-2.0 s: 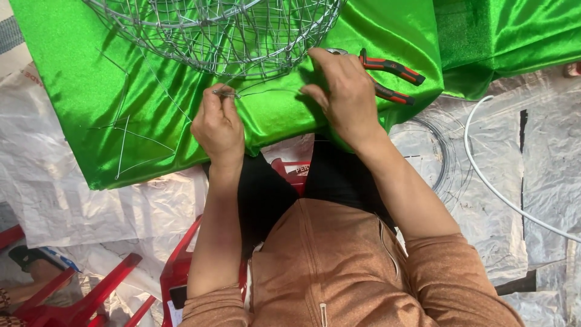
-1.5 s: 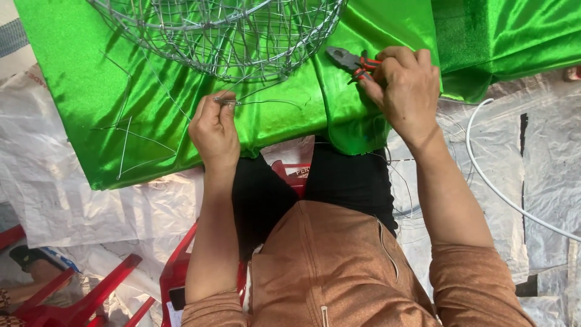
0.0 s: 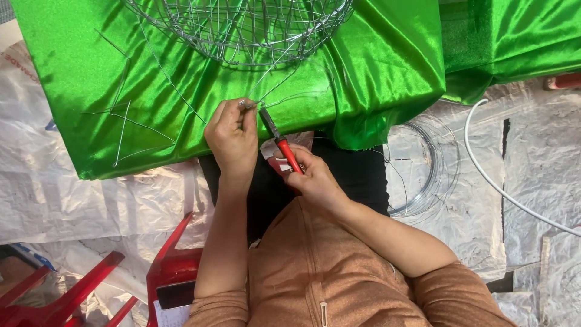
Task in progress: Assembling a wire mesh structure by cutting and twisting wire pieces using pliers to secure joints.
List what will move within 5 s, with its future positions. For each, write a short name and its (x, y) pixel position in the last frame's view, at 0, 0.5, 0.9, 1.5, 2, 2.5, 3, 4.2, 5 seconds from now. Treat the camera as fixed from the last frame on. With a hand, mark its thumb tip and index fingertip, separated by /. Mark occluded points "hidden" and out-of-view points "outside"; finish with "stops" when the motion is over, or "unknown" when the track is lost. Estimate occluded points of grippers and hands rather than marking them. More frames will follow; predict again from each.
red and black pliers: (281, 144) (281, 143) (281, 143) (283, 143) (285, 145) (302, 151) (311, 120) (278, 110) (281, 110)
thin bent wire with twisted end: (265, 103) (269, 103) (269, 104) (270, 104) (270, 107) (271, 103) (263, 101) (240, 113) (243, 117)
left hand: (250, 106)/(251, 104) (252, 105)/(253, 105) (252, 106)/(254, 106) (252, 105)/(254, 107) (252, 103)/(252, 105) (252, 104)/(251, 107) (245, 104)/(243, 102) (233, 117)/(232, 123) (239, 122)/(234, 121)
right hand: (284, 180)/(275, 156) (275, 179)/(271, 154) (276, 179)/(273, 154) (273, 180)/(273, 159) (271, 176)/(269, 159) (305, 184)/(304, 164) (338, 132)/(330, 123) (298, 113)/(296, 114) (304, 107)/(278, 98)

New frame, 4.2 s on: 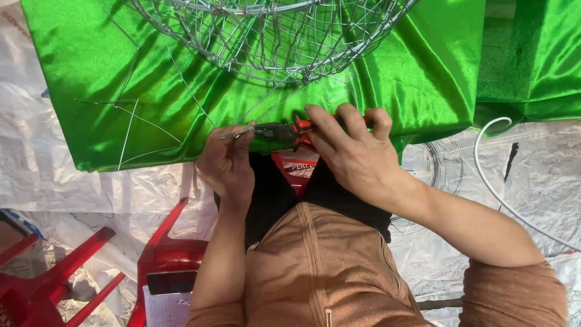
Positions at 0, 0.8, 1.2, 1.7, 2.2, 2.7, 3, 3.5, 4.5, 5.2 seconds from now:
red and black pliers: (300, 133) (303, 133) (301, 126) (326, 175) (312, 168) (312, 166) (316, 165) (313, 169) (323, 155) (444, 103)
thin bent wire with twisted end: (256, 126) (259, 131) (263, 129) (278, 123) (283, 126) (282, 126) (283, 126) (290, 124) (289, 118) (297, 114)
left hand: (248, 128)/(245, 134) (253, 135)/(249, 133) (257, 134)/(253, 130) (251, 126)/(255, 122) (250, 128)/(257, 128) (252, 128)/(259, 127) (255, 129)/(260, 127) (283, 121)/(273, 124) (280, 125)/(284, 111) (283, 126)/(283, 108)
right hand: (319, 135)/(316, 135) (326, 129)/(299, 117) (328, 123)/(302, 115) (318, 202)/(319, 199) (298, 186)/(297, 184) (297, 190)/(295, 176) (298, 187)/(295, 174) (298, 188)/(297, 172) (314, 182)/(313, 168) (409, 132)/(426, 124)

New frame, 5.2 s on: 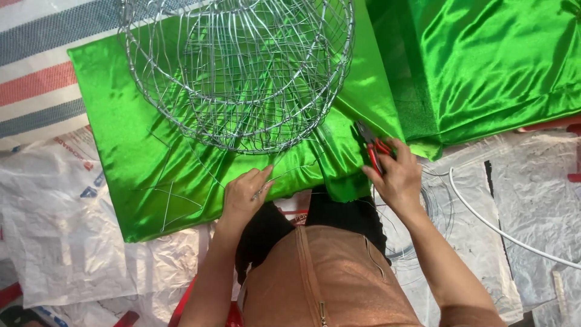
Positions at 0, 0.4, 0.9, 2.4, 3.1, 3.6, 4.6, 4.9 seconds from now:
red and black pliers: (373, 148) (347, 123) (360, 133) stops
thin bent wire with twisted end: (281, 174) (281, 172) (282, 159) (278, 169) (270, 164) (271, 144) (279, 152) (273, 138)
left hand: (273, 184)/(271, 171) (270, 179)/(269, 168) (261, 172)/(257, 165) (258, 167)/(261, 162) (243, 158)/(240, 149) (246, 140)/(246, 133) (242, 138)/(244, 142) (247, 138)/(249, 142)
right hand: (364, 171)/(375, 163) (336, 150)/(343, 136) (323, 156)/(322, 162) (298, 140)/(293, 138) (287, 128)/(289, 130) (298, 108)/(294, 105) (314, 121)/(299, 122) (325, 143)/(310, 134)

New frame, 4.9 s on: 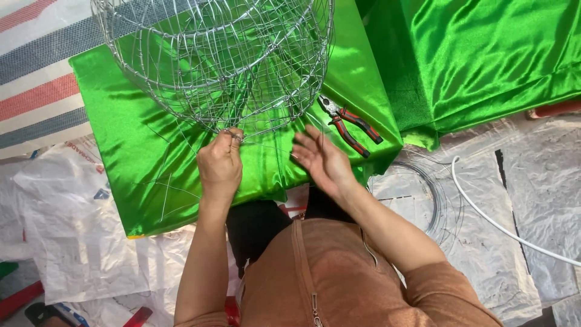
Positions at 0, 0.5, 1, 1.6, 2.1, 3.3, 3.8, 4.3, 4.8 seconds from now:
round wire mesh basket: (216, 50) (222, 56) (222, 56) (219, 63) (228, 63) (234, 64) (222, 60) (216, 49) (210, 40)
thin bent wire with twisted end: (263, 133) (269, 141) (270, 140) (269, 152) (290, 142) (265, 137) (273, 128) (282, 116) (282, 122)
left hand: (237, 133)/(240, 137) (244, 144)/(248, 148) (244, 146)/(246, 147) (278, 190)/(270, 194) (278, 137)/(284, 132) (278, 140)/(285, 133) (276, 128)/(278, 123) (269, 117)/(271, 117) (264, 108)/(272, 109)
right hand: (318, 136)/(304, 128) (304, 132)/(302, 126) (292, 133)/(297, 132) (304, 144)/(306, 144) (297, 142)/(299, 135) (291, 132)/(286, 132) (308, 88)/(272, 87) (292, 105)/(284, 105) (280, 89)/(278, 92)

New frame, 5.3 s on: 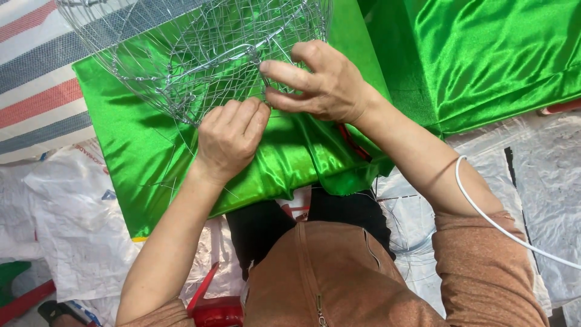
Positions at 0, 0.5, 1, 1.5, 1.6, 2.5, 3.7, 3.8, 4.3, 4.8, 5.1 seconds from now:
round wire mesh basket: (200, 44) (192, 43) (193, 43) (194, 45) (193, 47) (206, 42) (211, 54) (208, 56) (204, 61) (202, 57) (207, 58)
thin bent wire with twisted end: (280, 131) (279, 138) (281, 141) (280, 138) (279, 138) (281, 130) (280, 97) (280, 92) (286, 88) (282, 97) (283, 98)
left hand: (261, 105)/(264, 109) (259, 97)/(259, 102) (257, 94)/(257, 98) (258, 99)/(259, 103) (256, 99)/(258, 107) (264, 95)/(262, 103) (265, 94)/(266, 95) (265, 93)/(266, 95) (260, 92)/(268, 88) (271, 108)/(269, 101) (277, 101)/(272, 106)
right hand: (275, 90)/(272, 91) (282, 101)/(238, 25) (290, 101)/(237, 28) (271, 80)/(240, 31) (268, 71)/(240, 34) (282, 135)/(280, 113) (272, 98)/(283, 87) (271, 98)/(281, 81) (283, 92)/(296, 87) (278, 92)/(295, 89) (284, 97)/(288, 93)

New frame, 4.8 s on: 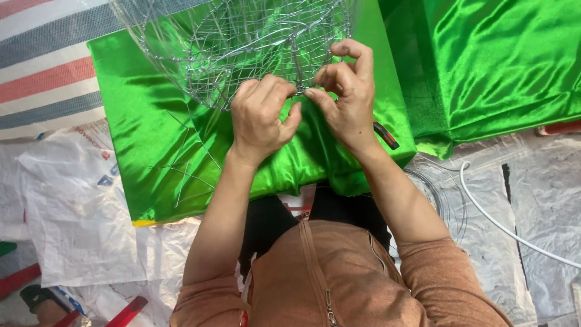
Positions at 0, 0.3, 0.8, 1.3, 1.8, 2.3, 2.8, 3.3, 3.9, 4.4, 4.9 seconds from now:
red and black pliers: (379, 130) (379, 130) (379, 130) (379, 130) (379, 130) (379, 130) (366, 126) (381, 185) (348, 186) (343, 191) (338, 199)
round wire mesh basket: (241, 38) (247, 40) (249, 47) (249, 63) (247, 67) (251, 87) stops
thin bent wire with twisted end: (306, 89) (306, 91) (308, 99) (310, 128) (307, 130) (266, 167) (266, 178) (267, 176) (265, 178) (265, 177) (266, 171)
left hand: (294, 99)/(293, 92) (300, 93)/(295, 97) (302, 100)/(296, 106) (304, 129)/(299, 131) (305, 132)/(298, 133) (317, 161)/(317, 160) (317, 172)/(318, 172) (318, 172)/(321, 173) (318, 177)/(320, 177) (319, 182)/(321, 183) (317, 185)/(321, 186)
right hand: (303, 84)/(320, 82) (308, 89)/(312, 86) (312, 95)/(314, 93) (318, 134)/(318, 127) (310, 130)/(309, 129) (320, 159)/(320, 158) (358, 137)/(369, 135) (385, 200)/(378, 207) (349, 200)/(347, 194) (346, 202)/(344, 200) (339, 220)/(334, 223)

